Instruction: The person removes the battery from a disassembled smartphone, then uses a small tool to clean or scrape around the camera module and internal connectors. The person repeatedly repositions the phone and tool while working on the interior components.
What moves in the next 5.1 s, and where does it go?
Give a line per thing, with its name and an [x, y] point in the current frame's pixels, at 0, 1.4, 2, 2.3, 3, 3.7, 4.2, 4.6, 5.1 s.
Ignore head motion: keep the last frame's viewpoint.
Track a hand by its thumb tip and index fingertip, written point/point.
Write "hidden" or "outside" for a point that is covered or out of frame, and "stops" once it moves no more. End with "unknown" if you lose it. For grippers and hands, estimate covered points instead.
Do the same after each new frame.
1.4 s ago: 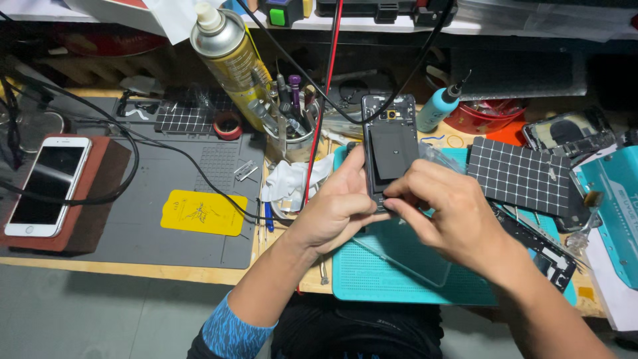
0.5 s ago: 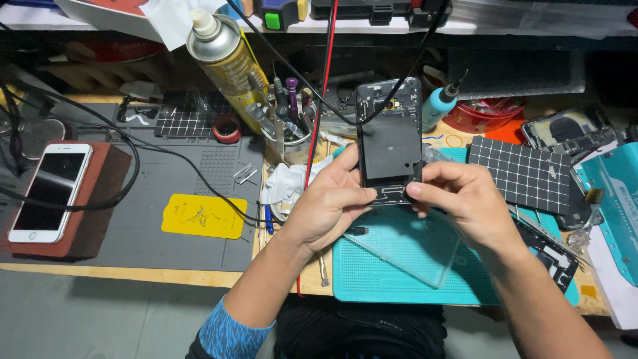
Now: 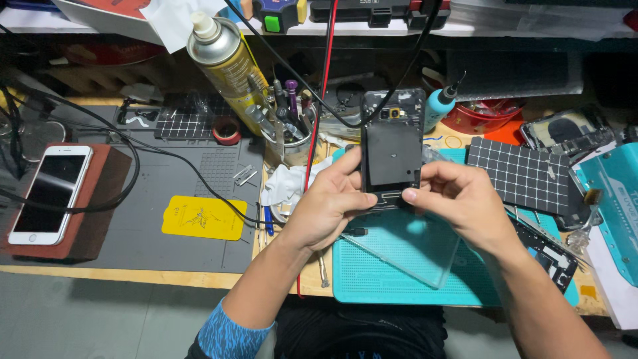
disassembled black smartphone: [392, 150] [367, 146] [361, 153] [381, 153] [377, 153] [364, 145] [351, 150] [347, 153] [363, 160]
left hand: [375, 199]/[387, 146] [367, 193]/[355, 161] [372, 172]/[364, 151] [393, 177]/[384, 151] [391, 173]/[380, 146] [380, 151]/[373, 132] [356, 183]/[353, 137] [348, 189]/[348, 143] [370, 187]/[368, 150]
right hand: [408, 196]/[406, 186] [386, 193]/[383, 190] [387, 199]/[385, 189] [407, 181]/[406, 185] [405, 180]/[402, 182] [402, 212]/[405, 203] [392, 216]/[402, 214] [384, 214]/[394, 208] [406, 162]/[398, 154]

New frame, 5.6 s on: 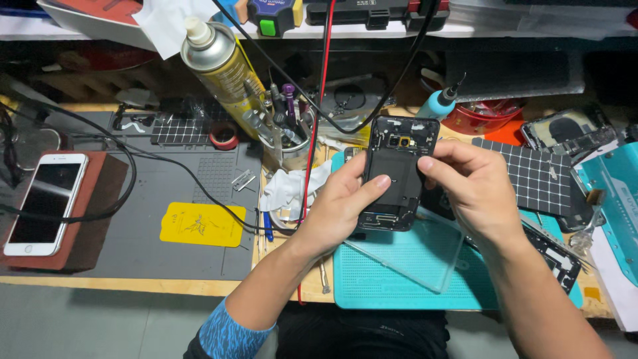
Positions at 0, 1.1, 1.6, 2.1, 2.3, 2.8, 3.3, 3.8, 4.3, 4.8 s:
disassembled black smartphone: [395, 174] [390, 168] [392, 166] [391, 169] [377, 180] [339, 196] [342, 207] [372, 190] [376, 183] [373, 182]
gold precision screwdriver: hidden hidden hidden hidden hidden [390, 212] [432, 175] [452, 169] [441, 164] [430, 149]
left hand: [388, 180]/[401, 161] [379, 171]/[391, 155] [382, 170]/[395, 152] [383, 168]/[395, 151] [380, 172]/[390, 158] [346, 182]/[350, 157] [353, 191]/[365, 177] [387, 176]/[398, 164] [391, 169]/[398, 160] [388, 167]/[396, 156]
right hand: [423, 164]/[417, 155] [416, 160]/[410, 149] [419, 155]/[413, 150] [417, 159]/[411, 152] [424, 159]/[411, 157] [397, 227]/[401, 218] [418, 196]/[428, 184] [423, 166]/[474, 130] [416, 161]/[446, 125] [407, 141]/[423, 100]

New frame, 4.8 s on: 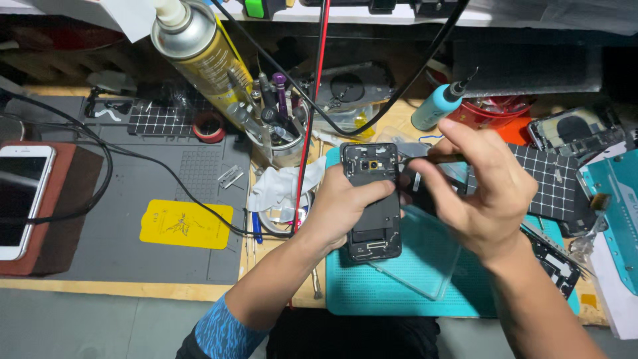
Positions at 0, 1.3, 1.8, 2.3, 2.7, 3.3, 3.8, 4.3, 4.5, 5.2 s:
disassembled black smartphone: [372, 202] [360, 207] [355, 212] [357, 214] [356, 215] [354, 213] [372, 205] [376, 205] [376, 206] [368, 207]
gold precision screwdriver: [439, 160] [425, 174] [417, 185] [412, 189] [402, 185] [403, 182] [436, 183] [443, 183] [444, 185] [429, 176]
left hand: [391, 186]/[400, 172] [378, 192]/[389, 174] [373, 195]/[386, 176] [374, 199]/[387, 182] [371, 199]/[384, 177] [370, 197]/[381, 174] [389, 192]/[396, 176] [396, 191]/[401, 175] [394, 193]/[399, 179] [388, 189]/[396, 175]
right hand: [418, 162]/[443, 116] [408, 188]/[441, 130] [399, 194]/[426, 146] [388, 195]/[410, 155] [399, 197]/[404, 150] [395, 191]/[407, 135] [413, 186]/[462, 143] [422, 183]/[471, 145] [418, 186]/[469, 151] [407, 180]/[421, 139]

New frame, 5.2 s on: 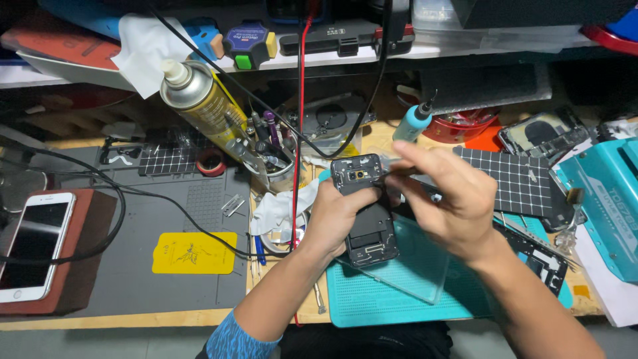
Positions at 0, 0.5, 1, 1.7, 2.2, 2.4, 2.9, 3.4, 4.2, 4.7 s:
disassembled black smartphone: [364, 209] [366, 207] [366, 206] [363, 213] [357, 211] [362, 210] [359, 213] [345, 225] [360, 192] [353, 188]
gold precision screwdriver: [407, 172] [405, 164] [406, 164] [413, 179] [425, 184] [437, 180] [448, 178] [399, 200] [402, 163] [392, 159]
left hand: [378, 191]/[385, 178] [380, 192]/[382, 180] [382, 189]/[386, 177] [379, 191]/[382, 178] [371, 186]/[377, 175] [375, 185]/[381, 178] [373, 192]/[379, 184] [359, 207]/[368, 198] [370, 177]/[372, 170] [364, 171]/[368, 165]
right hand: [391, 178]/[395, 141] [393, 176]/[397, 129] [386, 173]/[406, 124] [400, 188]/[423, 134] [415, 190]/[422, 172] [426, 185]/[439, 169] [438, 182]/[455, 168] [396, 209]/[397, 198] [385, 172]/[381, 172] [378, 170]/[371, 167]

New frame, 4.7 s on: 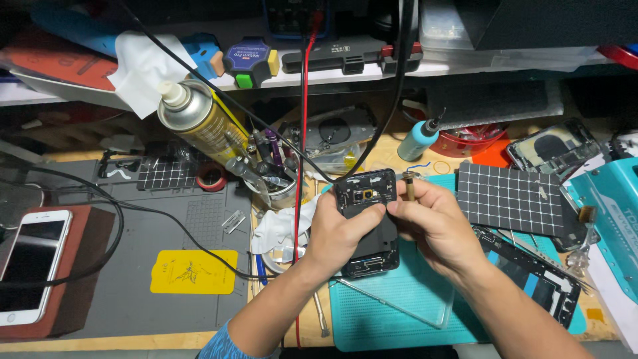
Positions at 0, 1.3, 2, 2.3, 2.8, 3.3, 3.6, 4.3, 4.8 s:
disassembled black smartphone: [367, 223] [359, 227] [357, 229] [356, 230] [354, 228] [351, 231] [351, 220] [365, 220] [361, 229]
gold precision screwdriver: [410, 191] [405, 197] [402, 198] [399, 198] [396, 198] [398, 200] [401, 214] [412, 203] [417, 210]
left hand: [380, 207]/[384, 199] [369, 209]/[374, 201] [367, 214]/[375, 200] [369, 216]/[375, 201] [367, 216]/[371, 198] [360, 212]/[372, 195] [355, 198]/[368, 185] [351, 197]/[372, 171] [369, 204]/[371, 194]
right hand: [394, 203]/[386, 199] [384, 208]/[374, 201] [384, 209]/[373, 203] [384, 210]/[376, 205] [382, 210]/[373, 208] [385, 212]/[374, 202] [377, 225]/[385, 203] [388, 213]/[390, 211] [382, 222]/[393, 218]

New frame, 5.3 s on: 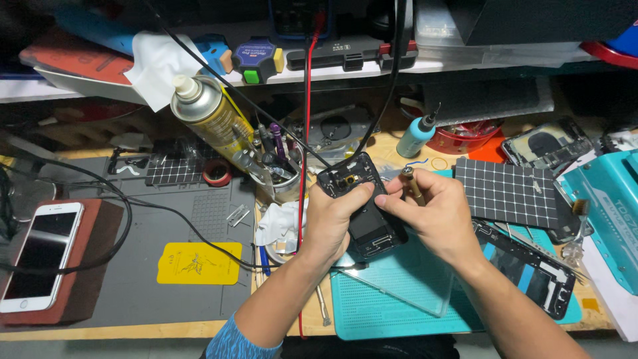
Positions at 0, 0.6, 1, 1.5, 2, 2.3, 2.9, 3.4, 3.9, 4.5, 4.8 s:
disassembled black smartphone: [362, 206] [354, 214] [355, 220] [356, 223] [353, 226] [344, 226] [351, 219] stops
gold precision screwdriver: [414, 188] [405, 196] [403, 184] [400, 185] [399, 188] [420, 179] [421, 201] [420, 194] [417, 193] stops
left hand: [370, 187]/[367, 175] [358, 193]/[359, 184] [364, 199]/[366, 192] [370, 208]/[376, 194] [363, 201]/[369, 193] [356, 199]/[361, 191] [361, 190]/[361, 189] stops
right hand: [381, 200]/[388, 196] [374, 206]/[381, 205] [377, 192]/[377, 189] [377, 193]/[380, 198] [375, 198]/[384, 206] [413, 172]/[389, 179] [395, 199]/[427, 154] [393, 197]/[437, 154] [391, 196]/[427, 154] stops

